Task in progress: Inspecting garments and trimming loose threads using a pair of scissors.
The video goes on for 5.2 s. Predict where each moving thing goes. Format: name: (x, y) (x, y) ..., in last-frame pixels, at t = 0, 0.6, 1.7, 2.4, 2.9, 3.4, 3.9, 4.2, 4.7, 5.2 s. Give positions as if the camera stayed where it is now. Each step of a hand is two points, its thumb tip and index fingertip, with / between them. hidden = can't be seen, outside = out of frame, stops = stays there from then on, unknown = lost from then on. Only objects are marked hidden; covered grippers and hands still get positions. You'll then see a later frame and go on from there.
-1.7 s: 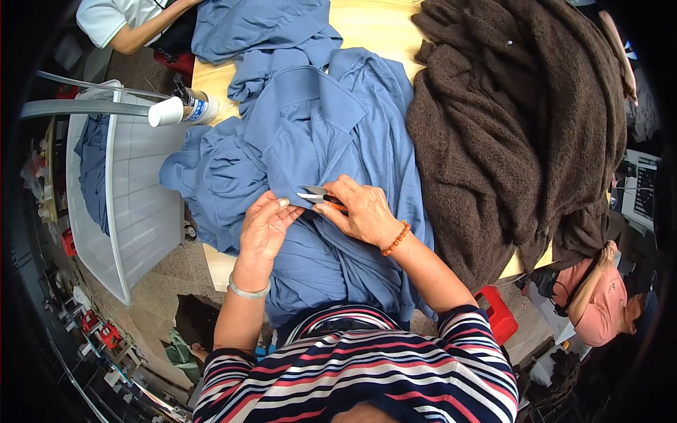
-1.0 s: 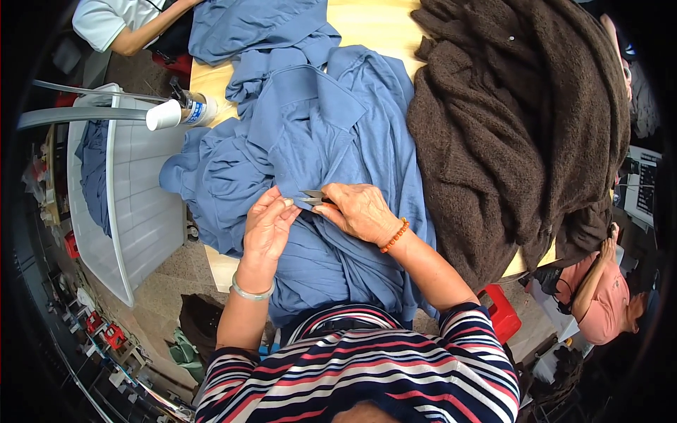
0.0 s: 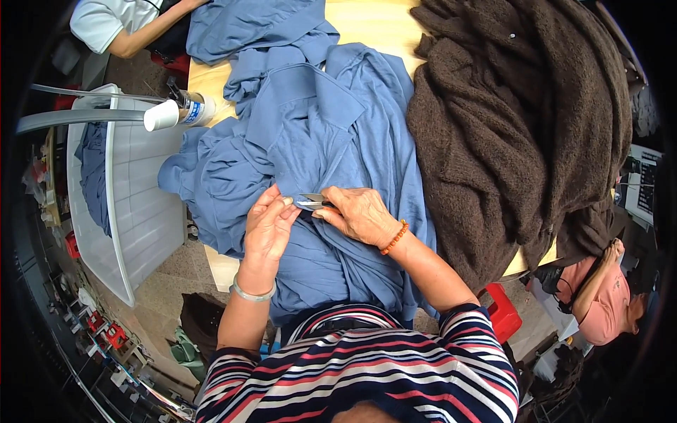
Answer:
orange-handled thread snips: (318, 202) (316, 202) (274, 178) (440, 161) (585, 237) (390, 195) (407, 205) (427, 246) (393, 253) (335, 198)
bunch of blue polo shirts: (312, 184) (311, 183) (315, 185) (381, 204) (381, 204) (335, 176) (327, 187) (326, 179) (309, 206) (310, 202)
left hand: (286, 197)/(283, 182) (286, 199)/(285, 184) (220, 230)/(228, 213) (247, 169)/(225, 147) (313, 72)/(315, 50) (318, 64)/(328, 39) (303, 68)/(300, 60) (261, 99)/(258, 87) (213, 186)/(216, 168) (285, 165)/(266, 172)
right hand: (319, 214)/(332, 201) (315, 215)/(330, 204) (277, 191)/(282, 183) (431, 155)/(445, 145) (579, 219)/(599, 221) (385, 207)/(402, 184) (405, 212)/(410, 200) (420, 247)/(419, 237) (386, 256)/(379, 249) (339, 201)/(337, 183)

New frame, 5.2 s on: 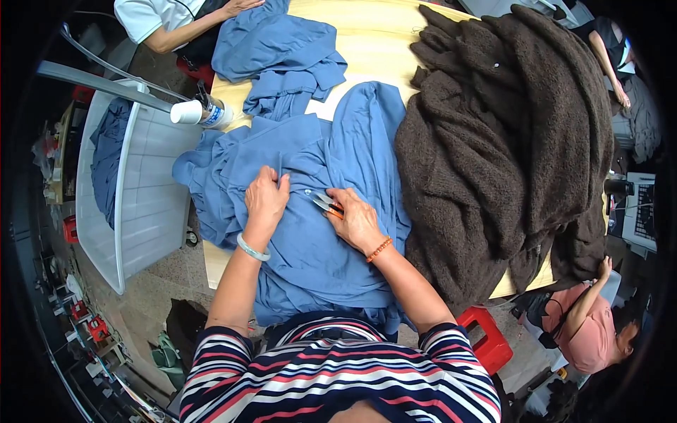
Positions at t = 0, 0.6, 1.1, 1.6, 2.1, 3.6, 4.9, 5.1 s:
orange-handled thread snips: (329, 206) (316, 259) (298, 225) (285, 215) (322, 224) (303, 221) (316, 247) (319, 253)
left hand: (288, 173)/(270, 178) (255, 202)/(255, 205) (257, 212)/(261, 212) (261, 212)/(268, 212) (245, 209)/(250, 210) (281, 221)/(284, 219) (311, 228)/(316, 237) (302, 232)/(304, 231)
right hand: (332, 210)/(332, 194) (321, 265)/(312, 247) (299, 237)/(302, 220) (288, 224)/(295, 214) (324, 232)/(329, 217) (307, 231)/(317, 220) (328, 244)/(323, 233) (332, 251)/(323, 235)

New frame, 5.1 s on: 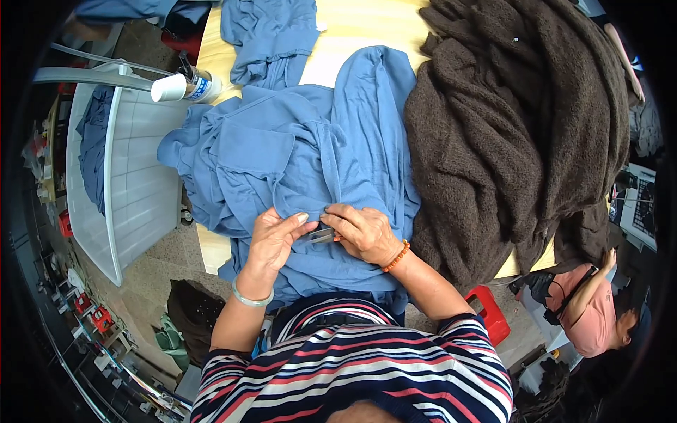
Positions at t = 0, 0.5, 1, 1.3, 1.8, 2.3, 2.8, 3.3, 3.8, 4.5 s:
orange-handled thread snips: (323, 236) (342, 207) (326, 225) (320, 229) (322, 202) (339, 186) (384, 145) (390, 178) (353, 265) (320, 290)
bunch of blue polo shirts: (301, 180) (301, 180) (300, 179) (300, 178) (300, 179) (301, 177) (313, 178) (319, 180) (306, 172) (295, 199)
left hand: (302, 213)/(305, 211) (293, 210)/(291, 197) (283, 199)/(280, 202) (277, 192)/(282, 192) (274, 192)/(277, 190) (267, 191)/(271, 189) (234, 202)/(225, 192) (377, 84)/(356, 52) (249, 108)/(254, 89) (288, 243)/(279, 222)
right hand: (336, 233)/(326, 216) (331, 216)/(335, 194) (336, 223)/(331, 209) (330, 231)/(325, 214) (322, 216)/(330, 200) (336, 196)/(344, 183) (378, 156)/(402, 134) (388, 181)/(404, 166) (363, 264)/(363, 245) (326, 294)/(321, 279)

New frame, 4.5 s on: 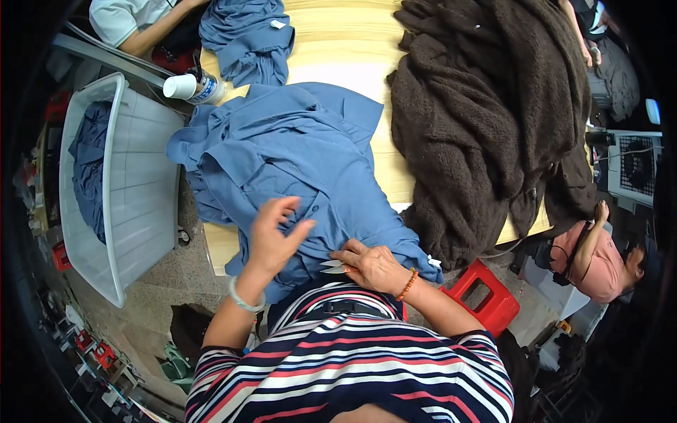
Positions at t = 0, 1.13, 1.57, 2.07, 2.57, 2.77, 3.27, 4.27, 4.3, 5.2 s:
orange-handled thread snips: (337, 268) (299, 200) (341, 200) (343, 197) (339, 221) (342, 220) (339, 218) (321, 231) stops
left hand: (302, 220)/(293, 200) (294, 253)/(304, 241) (332, 250)/(343, 247) (318, 217)/(324, 213) (313, 223)/(319, 218) (314, 223)/(321, 217) (315, 222)/(322, 215) (291, 238)/(304, 234) (291, 239)/(304, 235) (272, 231)/(279, 230)
right hand: (344, 270)/(336, 256) (298, 207)/(315, 207) (323, 209)/(329, 214) (331, 207)/(335, 217) (339, 234)/(341, 216) (339, 233)/(343, 214) (337, 231)/(339, 215) (325, 243)/(325, 225) (324, 243)/(325, 226) (328, 241)/(334, 226)

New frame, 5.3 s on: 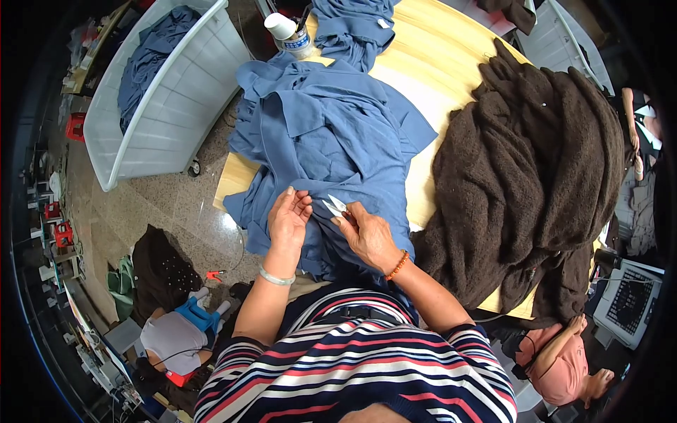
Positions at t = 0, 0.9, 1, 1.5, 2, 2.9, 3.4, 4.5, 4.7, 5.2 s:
orange-handled thread snips: (338, 208) (318, 200) (335, 194) (432, 193) hidden hidden (452, 147) (321, 16) (300, 22) (304, 25)
bunch of blue polo shirts: (326, 164) (331, 163) (334, 164) (345, 165) (339, 156) (376, 144) stops
left hand: (289, 188)/(296, 190) (297, 200)/(298, 196) (292, 185)/(292, 180) (353, 133)/(334, 104) (302, 127)/(293, 118) (427, 95)/(419, 78) (402, 93)/(384, 56) (301, 152)/(295, 133) stops
right hand: (336, 221)/(348, 211) (319, 212)/(330, 205) (332, 206)/(343, 200) (407, 186)/(426, 173) (369, 144)/(380, 140) (435, 133)/(435, 122) (450, 142)/(452, 144) (329, 17)/(333, 18) (305, 18)/(309, 20) (309, 33)/(309, 18)

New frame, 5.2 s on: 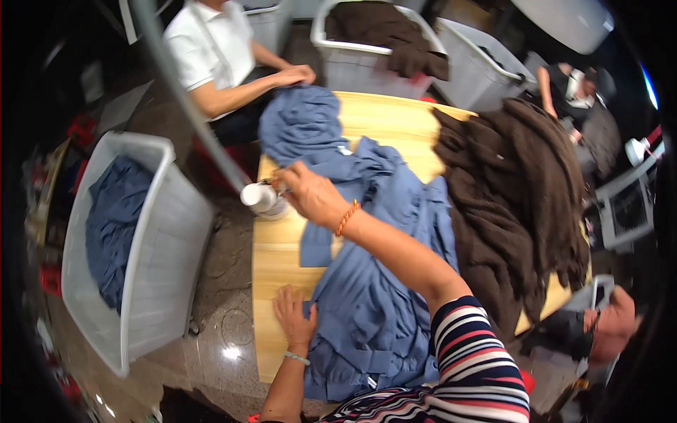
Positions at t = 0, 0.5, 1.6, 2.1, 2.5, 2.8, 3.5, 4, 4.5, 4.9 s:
red air blow gun: hidden (539, 273) (539, 273) (545, 292) (566, 289) (574, 270) (569, 256) (560, 290) (572, 298) (568, 297)
brown knit cardigan: hidden hidden (556, 241) (556, 241) (556, 241) (553, 234) (542, 236) (541, 249) (543, 240) (544, 239)
left hand: (313, 305)/(300, 291) (293, 290)/(282, 278) (431, 303)/(431, 285) (487, 301)/(498, 289) (537, 285)/(547, 275) (542, 273)/(559, 254) (531, 295)/(530, 296) (530, 299)/(522, 292) (546, 271)/(550, 248) (552, 264)/(541, 246)
right hand: (289, 196)/(281, 178) (635, 280)/(633, 268) (534, 280)/(539, 271) (538, 315)/(538, 312) (551, 309)/(548, 313) (561, 287)/(559, 288) (558, 270)/(559, 268) (548, 301)/(547, 299) (558, 308)/(562, 305) (557, 308)/(559, 303)

